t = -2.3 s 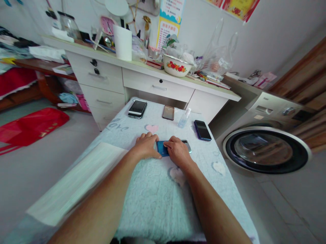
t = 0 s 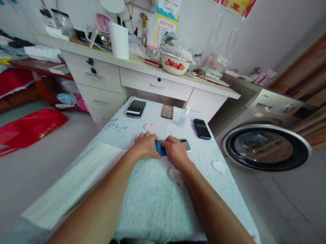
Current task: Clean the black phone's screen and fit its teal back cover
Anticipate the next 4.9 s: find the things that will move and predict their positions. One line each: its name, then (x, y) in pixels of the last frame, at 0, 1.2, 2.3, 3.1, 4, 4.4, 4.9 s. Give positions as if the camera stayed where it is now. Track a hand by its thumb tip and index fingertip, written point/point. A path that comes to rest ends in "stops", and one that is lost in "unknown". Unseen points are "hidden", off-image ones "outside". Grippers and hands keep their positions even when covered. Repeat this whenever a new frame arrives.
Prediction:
right hand: (165, 145)/(161, 147) (180, 140)/(177, 143) (168, 145)/(166, 147) (168, 145)/(165, 146) (178, 142)/(175, 143) (178, 143)/(176, 145) (173, 145)/(170, 145)

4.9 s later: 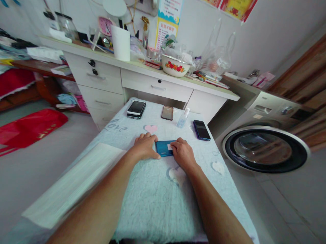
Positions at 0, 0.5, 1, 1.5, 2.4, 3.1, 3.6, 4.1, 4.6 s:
right hand: (173, 146)/(170, 146) (169, 148)/(165, 150) (170, 147)/(166, 149) (175, 145)/(172, 146) (172, 146)/(169, 147) (177, 144)/(174, 145) stops

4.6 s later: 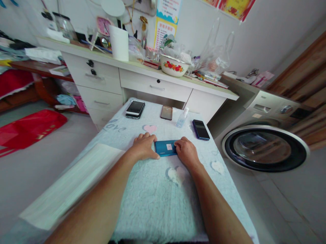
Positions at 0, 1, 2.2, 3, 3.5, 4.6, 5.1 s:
right hand: (177, 144)/(174, 146) (173, 145)/(170, 146) (177, 143)/(174, 145) (176, 141)/(173, 144) (175, 141)/(172, 143) (179, 141)/(176, 143) (184, 140)/(182, 141)

